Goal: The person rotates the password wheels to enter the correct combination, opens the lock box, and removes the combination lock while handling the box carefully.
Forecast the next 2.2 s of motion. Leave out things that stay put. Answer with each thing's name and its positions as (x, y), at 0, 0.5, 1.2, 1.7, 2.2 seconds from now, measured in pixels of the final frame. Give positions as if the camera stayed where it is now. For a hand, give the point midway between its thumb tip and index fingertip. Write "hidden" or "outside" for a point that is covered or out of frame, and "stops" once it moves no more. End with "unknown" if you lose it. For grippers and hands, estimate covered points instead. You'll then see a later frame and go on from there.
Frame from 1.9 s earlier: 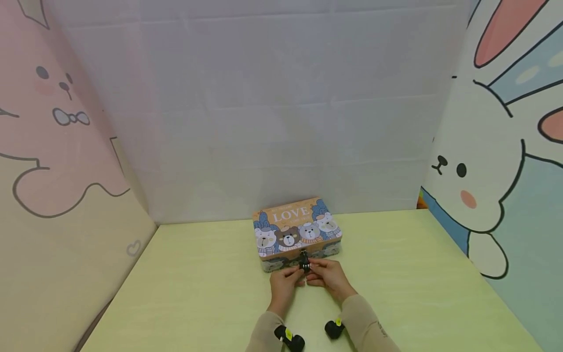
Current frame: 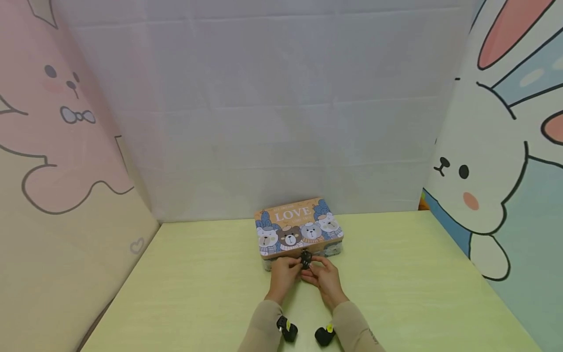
small black combination padlock: (306, 260) (309, 260) (314, 258) (321, 260) (329, 270)
left hand: (301, 263) (303, 262) (309, 261) (316, 259) (326, 270)
right hand: (308, 262) (311, 262) (317, 258) (324, 258) (333, 266)

